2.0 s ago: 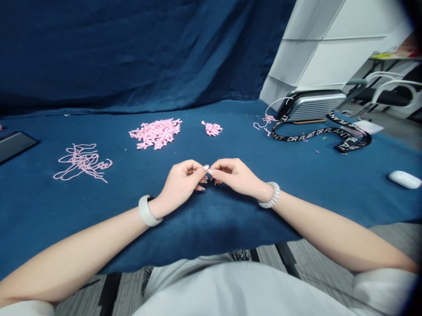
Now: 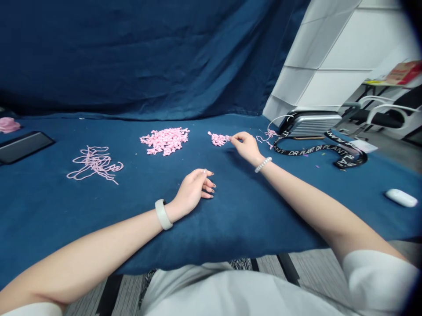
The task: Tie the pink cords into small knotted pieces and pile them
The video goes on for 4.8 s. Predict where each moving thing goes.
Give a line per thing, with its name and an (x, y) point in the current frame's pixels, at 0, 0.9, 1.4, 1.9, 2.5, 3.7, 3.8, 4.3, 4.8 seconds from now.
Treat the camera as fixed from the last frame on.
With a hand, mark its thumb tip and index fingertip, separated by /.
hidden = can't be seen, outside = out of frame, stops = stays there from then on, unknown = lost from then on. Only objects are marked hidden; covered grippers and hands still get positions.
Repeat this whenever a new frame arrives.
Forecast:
pink cord: hidden hidden hidden (84, 154) (65, 135) (189, 159) (197, 165) (199, 181) (224, 181)
left hand: (209, 170)/(212, 175) (64, 67)/(129, 102) (92, 154)/(78, 154) (79, 148)/(76, 151) (55, 116)/(61, 121) (179, 138)/(177, 133) (179, 146)/(177, 142) (188, 158)/(188, 153) (201, 166)/(199, 166)
right hand: (231, 138)/(230, 143) (224, 141)/(223, 132) (222, 142)/(222, 135) (219, 143)/(219, 138) (219, 144)/(218, 138) (191, 169)/(187, 179) (208, 178)/(202, 185) (209, 236)/(223, 234) (234, 161)/(230, 154)

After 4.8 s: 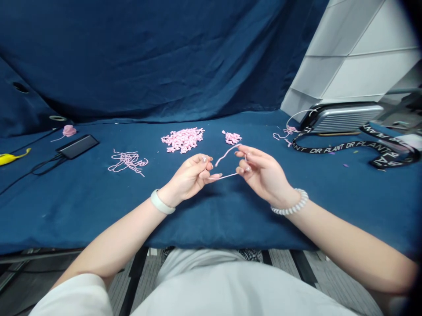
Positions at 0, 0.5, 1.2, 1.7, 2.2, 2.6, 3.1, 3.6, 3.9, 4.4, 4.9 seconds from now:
pink cord: (232, 174) (236, 173) (237, 175) (232, 177) (226, 181) (222, 183) (223, 184) (223, 186) (223, 185) (229, 190) (225, 195)
left hand: (211, 160)/(210, 160) (218, 169)/(219, 170) (223, 177)/(222, 176) (222, 178)/(224, 176) (222, 174)/(221, 174) (225, 176)/(225, 175) (226, 179)/(226, 176) (229, 182)/(228, 183) (228, 181)/(226, 183) (230, 184)/(227, 186) (232, 190)/(230, 192)
right hand: (242, 156)/(238, 149) (259, 143)/(261, 135) (256, 143)/(260, 138) (235, 155)/(236, 153) (227, 164)/(228, 165) (222, 169)/(222, 168) (220, 174)/(218, 167) (218, 177)/(216, 170) (217, 177)/(216, 170) (223, 176)/(220, 179) (219, 181)/(223, 186)

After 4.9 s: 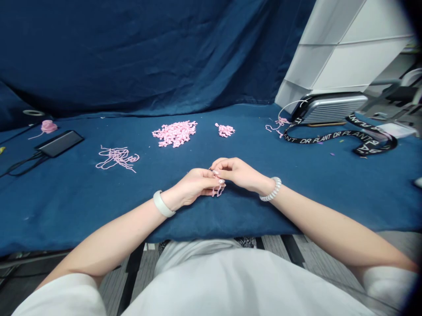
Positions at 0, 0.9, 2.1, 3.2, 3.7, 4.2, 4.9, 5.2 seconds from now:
pink cord: (219, 188) (219, 187) (206, 166) (215, 173) (213, 176) (213, 184) (211, 190) (214, 187)
left hand: (226, 182)/(224, 185) (225, 179)/(222, 183) (197, 146)/(195, 151) (216, 164)/(213, 168) (219, 168)/(213, 173) (223, 174)/(217, 182) (224, 183)/(218, 188) (225, 179)/(220, 186)
right hand: (213, 174)/(217, 179) (213, 166)/(214, 170) (212, 171)/(208, 179) (221, 163)/(224, 168) (216, 167)/(221, 169) (215, 171)/(218, 173) (216, 176)/(218, 180) (216, 170)/(221, 177)

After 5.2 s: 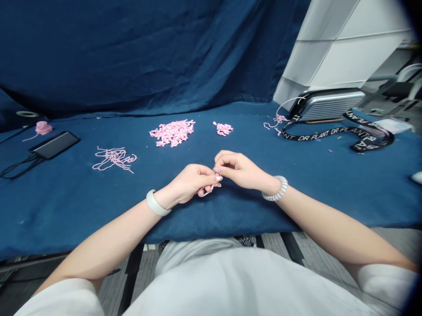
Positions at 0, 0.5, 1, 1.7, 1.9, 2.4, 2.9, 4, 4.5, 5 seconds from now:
pink cord: (212, 186) (213, 178) (213, 178) (213, 180) (213, 180) (213, 178) (216, 169) (220, 172) (217, 166) (213, 162)
left hand: (224, 178)/(218, 185) (221, 170)/(216, 179) (220, 171)/(217, 178) (221, 173)/(216, 181) (221, 175)/(216, 183) (220, 172)/(218, 178) (220, 174)/(215, 177) (219, 181)/(220, 185) (216, 177)/(220, 177) (212, 162)/(211, 162)
right hand: (214, 169)/(220, 177) (215, 166)/(217, 169) (214, 162)/(219, 169) (214, 168)/(209, 172) (214, 171)/(212, 179) (214, 161)/(219, 172) (216, 160)/(218, 170) (218, 154)/(221, 165) (212, 161)/(218, 171) (214, 156)/(219, 166)

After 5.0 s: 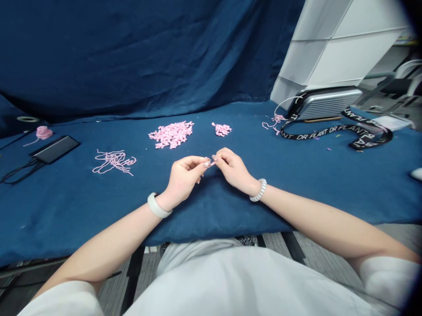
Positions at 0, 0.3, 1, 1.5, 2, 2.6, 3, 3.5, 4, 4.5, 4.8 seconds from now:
pink cord: (212, 163) (213, 168) (216, 177) (214, 174) (214, 171) (211, 168) (209, 169) (210, 170) (212, 173) (214, 175) (215, 176)
left hand: (210, 163)/(210, 163) (215, 167)/(215, 170) (220, 179)/(215, 179) (219, 175)/(214, 176) (216, 169)/(211, 171) (212, 166)/(209, 168) (211, 165)/(205, 169) (214, 169)/(207, 172) (215, 172)/(210, 175) (217, 172)/(211, 176) (218, 174)/(212, 177)
right hand: (213, 157)/(218, 167) (216, 158)/(218, 166) (211, 161)/(215, 168) (209, 168)/(216, 177) (215, 168)/(219, 174) (215, 169)/(215, 174) (217, 172)/(214, 175) (215, 172)/(211, 175) (216, 174)/(213, 179) (217, 176)/(214, 180) (218, 177)/(215, 182)

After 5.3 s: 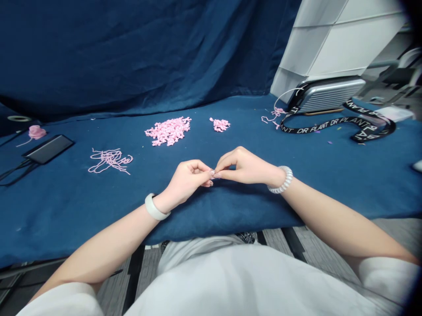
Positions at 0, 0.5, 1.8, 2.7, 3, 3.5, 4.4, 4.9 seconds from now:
pink cord: (213, 175) (213, 174) (211, 175) hidden hidden (209, 160) stops
left hand: (217, 172)/(211, 175) (216, 171)/(211, 174) (215, 171)/(212, 175) (207, 165)/(205, 163) (202, 162)/(204, 162) (210, 162)/(208, 158) (210, 162)/(208, 163) (210, 163)/(207, 166)
right hand: (216, 176)/(215, 180) (220, 174)/(215, 180) (216, 174)/(216, 177) (216, 177)/(218, 181) (214, 168)/(215, 171) (210, 160)/(208, 162) (210, 162)/(208, 163) (209, 163)/(207, 164)

